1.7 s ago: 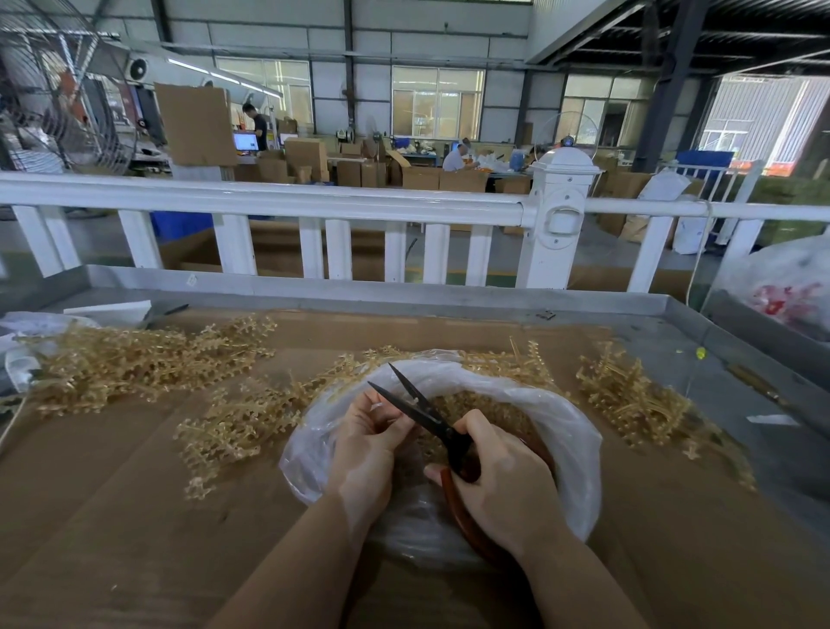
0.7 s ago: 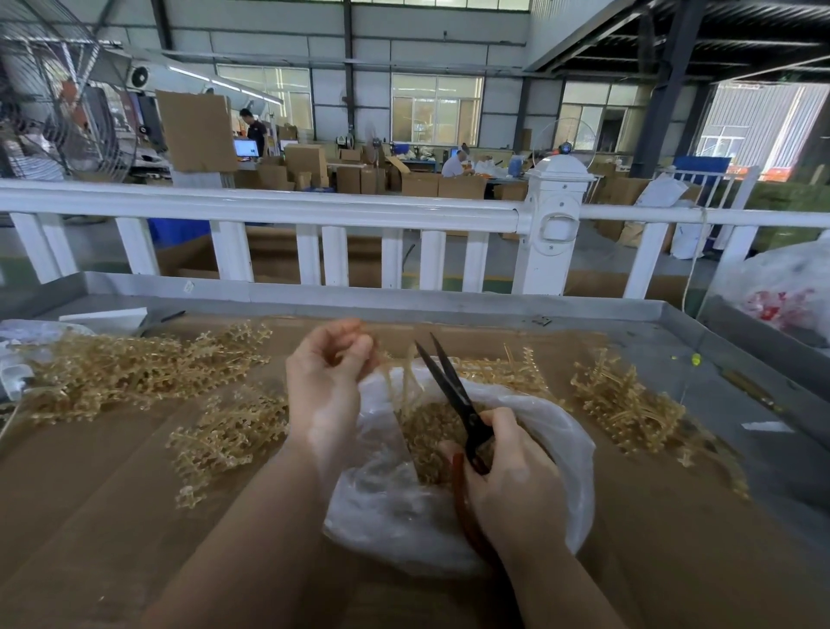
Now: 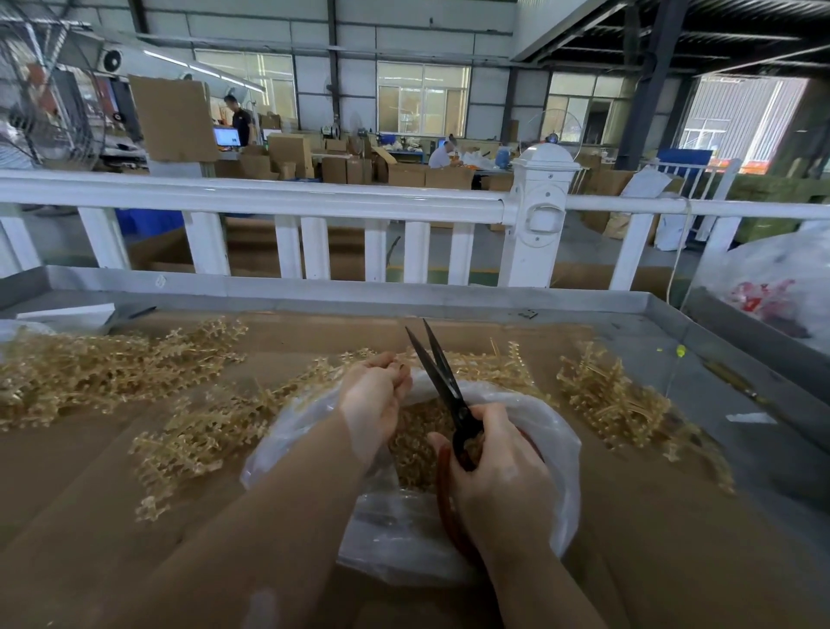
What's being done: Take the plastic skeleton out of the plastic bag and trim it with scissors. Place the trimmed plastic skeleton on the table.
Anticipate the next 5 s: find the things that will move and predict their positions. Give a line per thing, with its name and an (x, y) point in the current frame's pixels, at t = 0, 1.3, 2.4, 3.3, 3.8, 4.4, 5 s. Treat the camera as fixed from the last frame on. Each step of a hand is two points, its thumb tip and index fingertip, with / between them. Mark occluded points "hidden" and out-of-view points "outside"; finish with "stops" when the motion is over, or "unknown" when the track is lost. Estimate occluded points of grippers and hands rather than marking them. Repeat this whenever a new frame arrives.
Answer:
black scissors with red handles: (466, 423) (459, 423) (459, 424) (460, 426) (457, 429) (448, 433) (437, 446)
branched golden plastic skeleton: (315, 376) (354, 365) (393, 405) (398, 409) (359, 375) (356, 375) (344, 373)
left hand: (402, 371)/(399, 355) (378, 345)/(359, 344) (401, 409)/(379, 394) (429, 439)/(434, 419) (383, 392)/(373, 387) (382, 385)/(361, 398) (359, 390)/(342, 387)
right hand: (435, 432)/(464, 423) (431, 438)/(459, 426) (434, 449)/(459, 428) (434, 452)/(458, 426) (420, 450)/(453, 427) (413, 461)/(444, 430) (400, 474)/(430, 436)

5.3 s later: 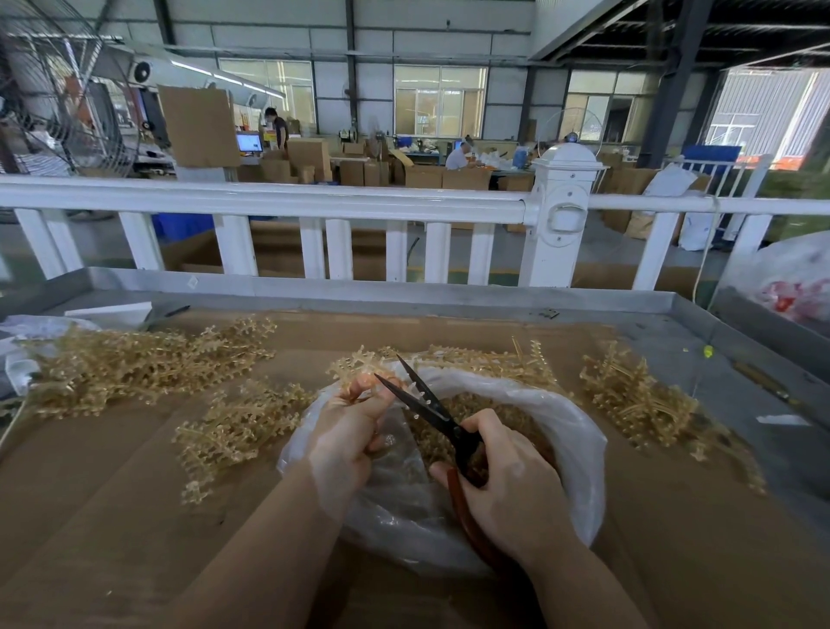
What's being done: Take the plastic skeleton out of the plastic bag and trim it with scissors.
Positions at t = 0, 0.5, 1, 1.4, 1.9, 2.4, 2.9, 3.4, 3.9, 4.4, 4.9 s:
branched golden plastic skeleton: (376, 371) (376, 372) (380, 385) (388, 401) (391, 403) (401, 405) (403, 405) (404, 405) (407, 407) (410, 409) (415, 414)
left hand: (392, 392)/(371, 387) (390, 394)/(375, 388) (395, 406)/(380, 399) (407, 409)/(389, 406) (408, 404)/(396, 399) (409, 411)/(396, 406) (412, 412)/(401, 409) (411, 406)/(400, 408) (415, 403)/(406, 408) (426, 408)/(417, 410) (433, 406)/(425, 410)
right hand: (427, 466)/(458, 437) (426, 466)/(458, 441) (424, 472)/(459, 445) (424, 466)/(457, 440) (431, 469)/(462, 441) (427, 467)/(463, 446) (428, 461)/(462, 442) (431, 461)/(457, 439) (448, 454)/(458, 433) (452, 449)/(462, 430) (449, 440)/(462, 422)

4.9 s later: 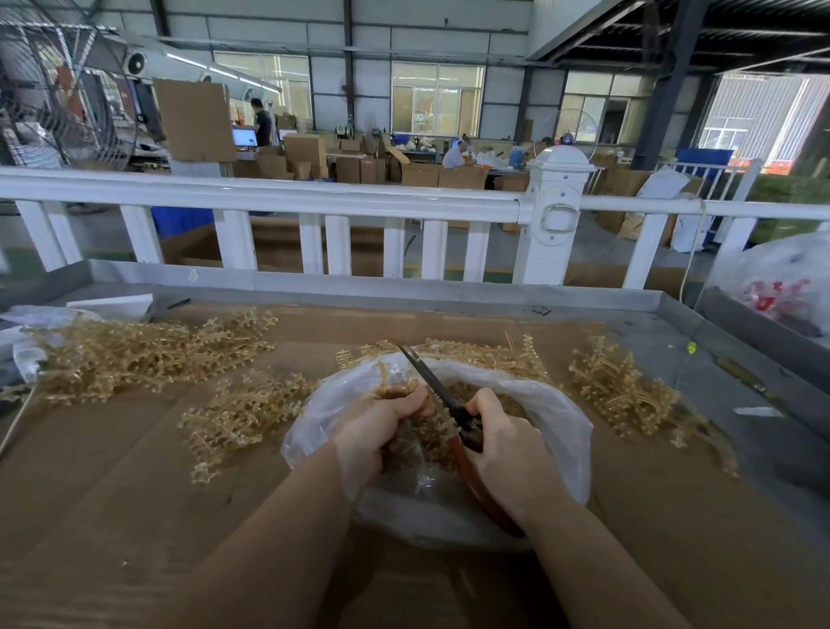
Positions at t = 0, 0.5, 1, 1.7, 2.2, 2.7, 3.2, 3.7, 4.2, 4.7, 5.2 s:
black scissors with red handles: (466, 420) (475, 416) (464, 419) (458, 427) (457, 427) (459, 428) (458, 428) (451, 433) stops
branched golden plastic skeleton: (412, 402) (407, 405) (394, 403) (387, 402) (389, 402) (390, 398) (382, 392) (377, 396) stops
left hand: (430, 394)/(422, 398) (414, 392)/(414, 387) (371, 380)/(385, 381) (404, 405)/(390, 383) (395, 398)/(396, 386) (395, 401)/(382, 385) (398, 402)/(377, 383) (397, 408)/(383, 386) (398, 412)/(394, 391) (402, 415)/(396, 391) (401, 412)/(388, 388)
right hand: (445, 425)/(457, 409) (457, 421)/(471, 400) (437, 437)/(460, 413) (428, 449)/(452, 417) (430, 448)/(450, 418) (430, 451)/(452, 419) (429, 453)/(451, 419) (423, 459)/(445, 420) (422, 458)/(440, 421) stops

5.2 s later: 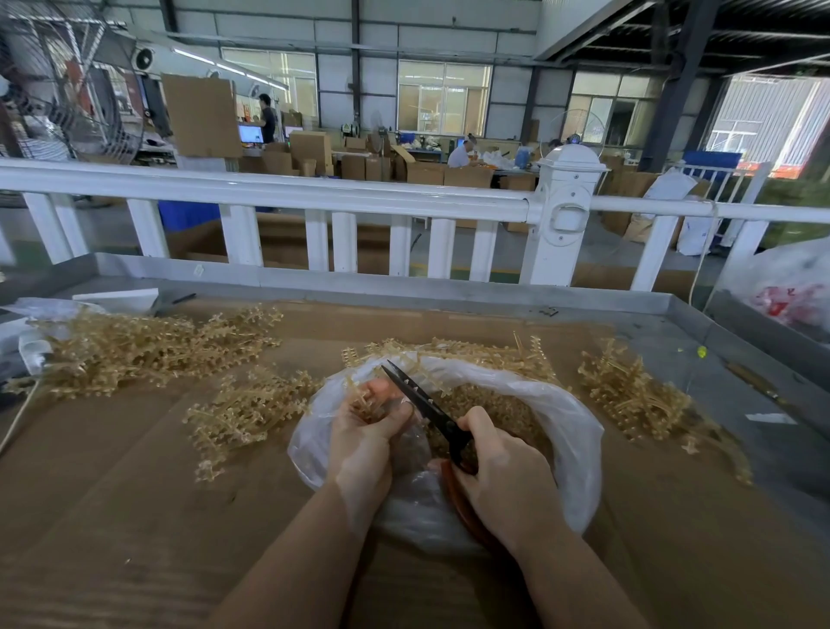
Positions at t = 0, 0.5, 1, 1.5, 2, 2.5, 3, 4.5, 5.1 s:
branched golden plastic skeleton: (388, 397) (390, 397) (393, 399) (399, 395) (399, 407) (411, 408) (410, 411) (408, 419) (409, 420)
left hand: (408, 412)/(396, 386) (410, 413)/(395, 388) (416, 416)/(407, 397) (404, 397)/(393, 388) (396, 402)/(403, 400) (418, 408)/(426, 403) (405, 396)/(409, 389) (407, 410)/(403, 402) (412, 413)/(413, 400)

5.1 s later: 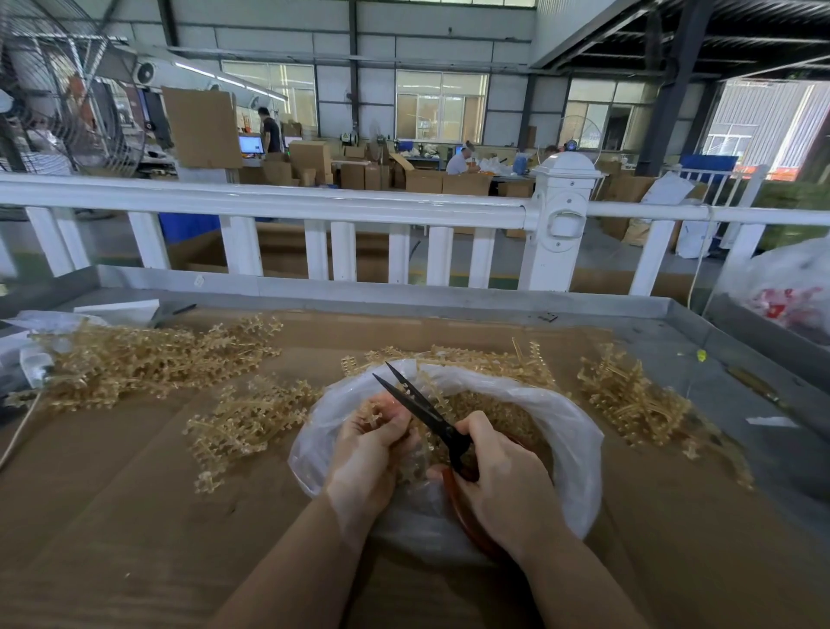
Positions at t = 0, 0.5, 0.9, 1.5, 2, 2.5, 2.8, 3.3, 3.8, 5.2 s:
black scissors with red handles: (458, 442) (456, 443) (455, 445) (459, 441) (460, 440) (461, 440) (470, 433) (469, 433) (471, 431) (457, 445)
branched golden plastic skeleton: (407, 429) (403, 430) (403, 432) (409, 429) (411, 430) (413, 427) (414, 417) (419, 411) (407, 397) (407, 378)
left hand: (410, 422)/(411, 409) (404, 405)/(402, 405) (404, 403)/(403, 406) (409, 404)/(405, 406) (414, 406)/(412, 406) (396, 390)/(408, 395) (413, 414)/(432, 399) (411, 417)/(395, 401) (408, 418)/(398, 383) (399, 417)/(391, 389)
right hand: (429, 463)/(450, 435) (421, 467)/(448, 433) (423, 471)/(446, 437) (424, 467)/(449, 439) (426, 454)/(450, 425) (425, 458)/(455, 429) (437, 452)/(463, 423) (439, 453)/(465, 425) (435, 459)/(465, 424) (424, 472)/(449, 434)

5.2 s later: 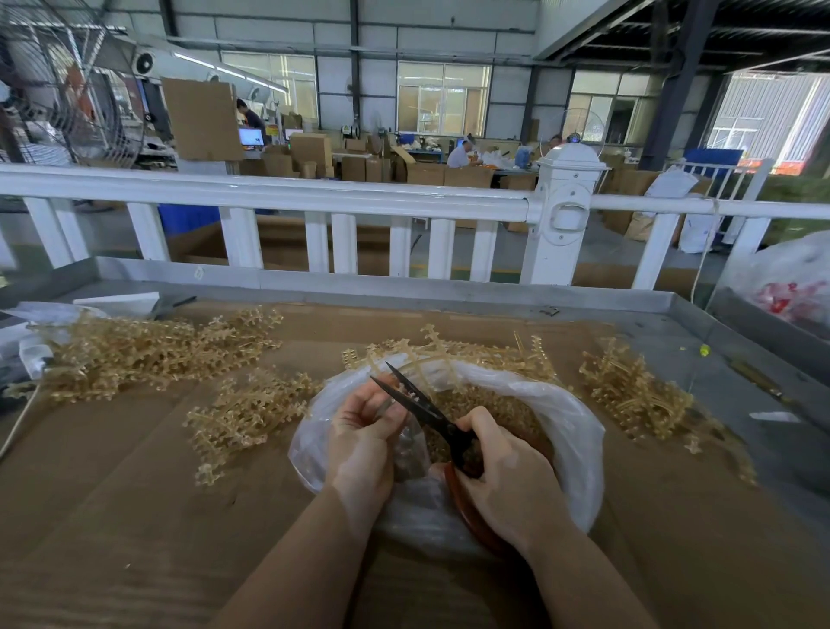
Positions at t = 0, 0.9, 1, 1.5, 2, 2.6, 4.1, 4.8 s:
branched golden plastic skeleton: (409, 371) (418, 377) (418, 377) (422, 380) (420, 385) (422, 390) stops
left hand: (401, 410)/(393, 382) (411, 413)/(393, 401) (412, 415)/(397, 402) (413, 411)/(415, 396) (416, 413)/(417, 397) (414, 410)/(418, 390) (406, 408)/(405, 393) (407, 410)/(410, 392)

